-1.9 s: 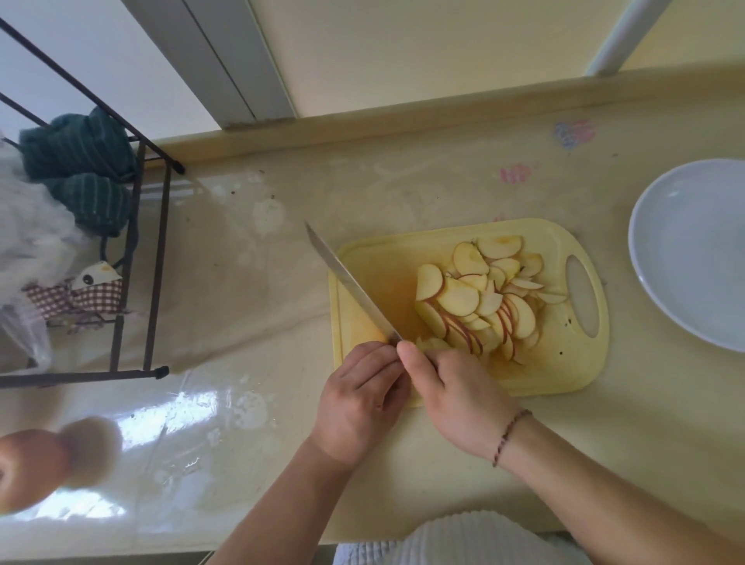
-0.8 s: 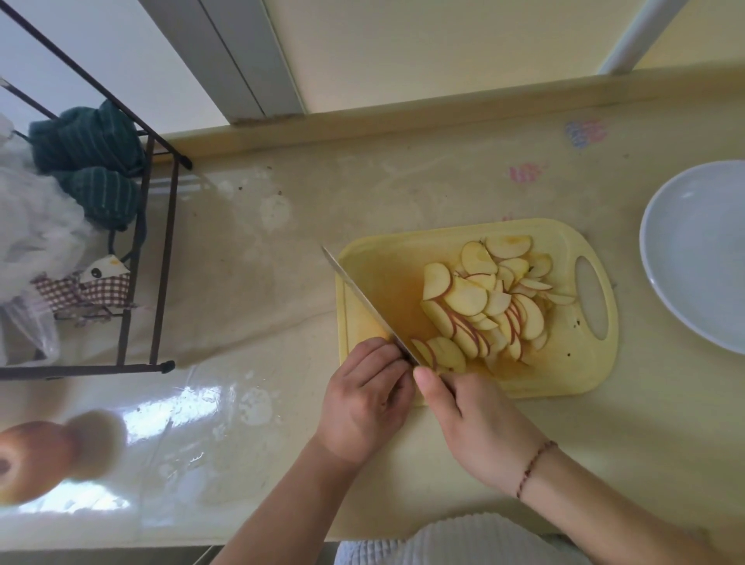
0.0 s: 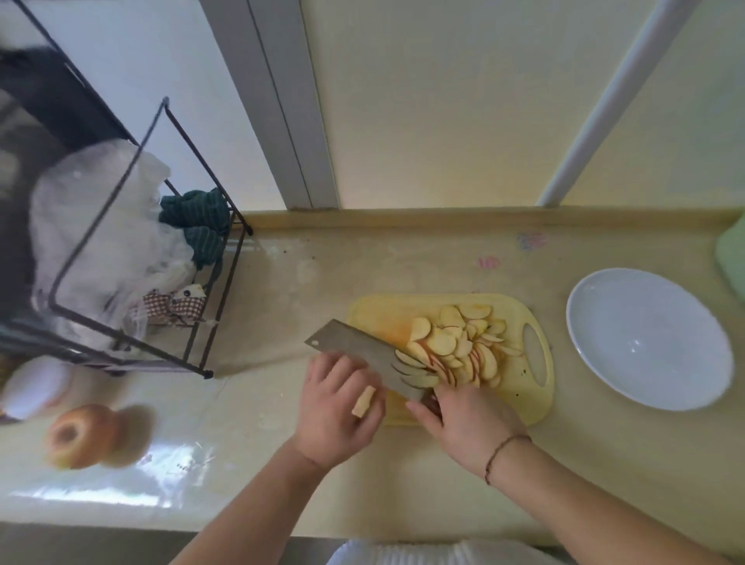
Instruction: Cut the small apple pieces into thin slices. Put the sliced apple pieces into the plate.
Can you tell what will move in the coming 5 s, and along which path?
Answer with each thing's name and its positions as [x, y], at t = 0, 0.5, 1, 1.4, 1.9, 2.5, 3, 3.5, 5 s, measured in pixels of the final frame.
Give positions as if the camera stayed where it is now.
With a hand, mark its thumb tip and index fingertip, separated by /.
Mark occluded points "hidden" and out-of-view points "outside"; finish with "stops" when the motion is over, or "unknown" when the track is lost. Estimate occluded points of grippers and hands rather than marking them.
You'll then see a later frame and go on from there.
steel cleaver with brown handle: [378, 361] [389, 402] [392, 419] [422, 407] [587, 330] [559, 350] [526, 361] [542, 372] [700, 362]
large bunch of apple slices: [471, 343] [471, 343] [471, 343] [471, 343] [471, 343] [471, 343] [478, 338] [495, 338] [651, 311]
left hand: [381, 387]/[373, 383] [419, 372]/[396, 371] [394, 365]/[381, 349] [387, 367]/[368, 351] [453, 361]/[430, 324] [501, 355]/[473, 314] [508, 351]/[487, 310] [526, 353]/[507, 311] [688, 341]/[668, 299]
right hand: [407, 397]/[438, 411] [394, 426]/[429, 419] [425, 441]/[447, 425] [463, 423]/[476, 410] [616, 384]/[628, 409] [586, 388]/[604, 425] [545, 384]/[562, 413] [563, 388]/[577, 417] [716, 385]/[722, 415]

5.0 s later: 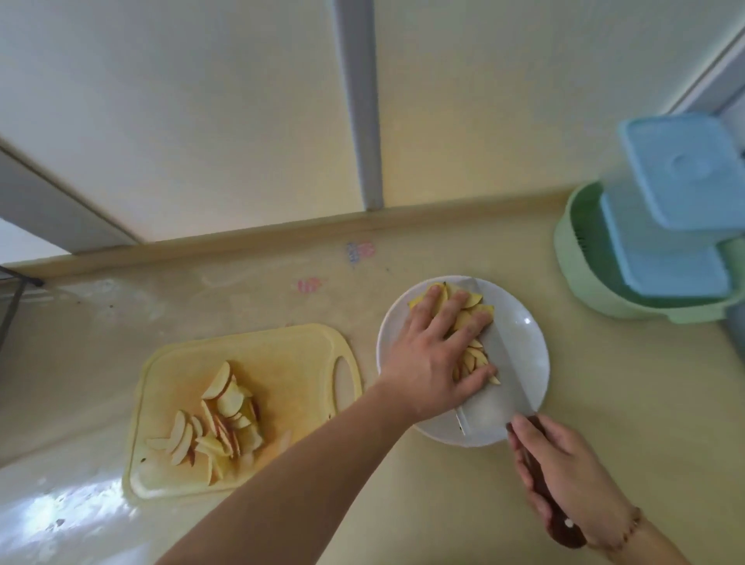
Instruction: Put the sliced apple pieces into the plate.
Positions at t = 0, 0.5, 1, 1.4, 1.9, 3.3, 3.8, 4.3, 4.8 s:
steel cleaver with brown handle: [498, 390] [539, 385] [557, 382] [586, 388] [533, 364] [275, 417] [295, 409] [488, 369] [519, 349]
large bunch of apple slices: [456, 332] [488, 331] [495, 332] [484, 335] [474, 344] stops
medium bunch of apple slices: [231, 414] [231, 414] [231, 414] [231, 414] [231, 414] [242, 404] [267, 397] [443, 344] [436, 336]
left hand: [489, 366]/[479, 313] [512, 360]/[513, 318] [532, 360]/[537, 324] [512, 360]/[523, 338] [455, 363]/[467, 339] [267, 404]/[249, 366] [281, 390]/[268, 355] [471, 351]/[457, 311] [457, 335]/[449, 302]
right hand: [508, 420]/[513, 453] [554, 420]/[560, 461] [576, 420]/[594, 466] [611, 443]/[630, 489] [567, 426]/[560, 458] [284, 459]/[300, 500] [305, 450]/[318, 490] [494, 419]/[502, 471] [534, 401]/[543, 452]

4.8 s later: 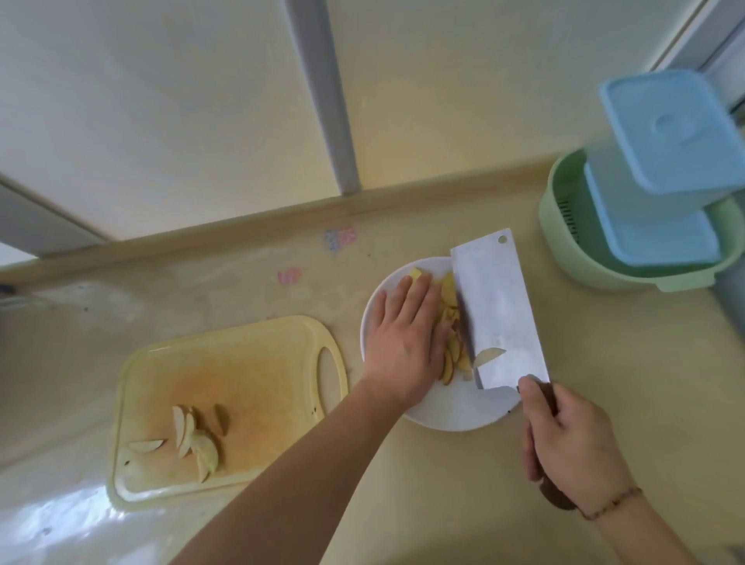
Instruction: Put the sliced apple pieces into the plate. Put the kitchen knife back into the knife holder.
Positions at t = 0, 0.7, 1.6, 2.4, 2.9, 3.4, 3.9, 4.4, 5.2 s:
steel cleaver with brown handle: [503, 328] [519, 320] [349, 380] [221, 435] [226, 425] [444, 364] [523, 345] [523, 338] [516, 350]
small bunch of apple slices: [194, 438] [194, 438] [194, 438] [187, 437] [199, 422] [412, 354] [430, 349] [438, 356] [423, 371]
left hand: [440, 318]/[432, 284] [462, 332]/[462, 310] [273, 399]/[279, 381] [208, 435]/[185, 390] [205, 415]/[217, 373] [426, 353]/[435, 312] [448, 369]/[463, 338] [462, 354]/[456, 331] [465, 421]/[455, 403]
right hand: [519, 381]/[530, 432] [535, 369]/[541, 430] [370, 435]/[382, 485] [234, 484]/[246, 520] [228, 476]/[245, 510] [445, 425]/[457, 467] [543, 400]/[558, 449] [545, 397]/[564, 443] [551, 404]/[569, 448]

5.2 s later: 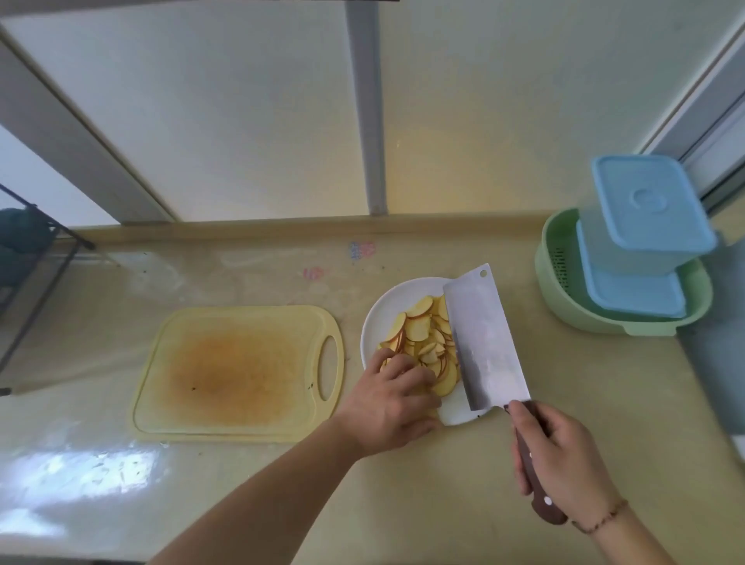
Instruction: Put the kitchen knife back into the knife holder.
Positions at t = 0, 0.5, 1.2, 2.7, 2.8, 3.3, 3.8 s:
steel cleaver with brown handle: [489, 355] [445, 348] [119, 389] hidden hidden outside outside
left hand: [439, 418]/[433, 401] [377, 364]/[381, 348] [89, 353]/[98, 354] unknown
right hand: [510, 405]/[520, 445] [469, 411]/[482, 438] [126, 422]/[191, 394] unknown

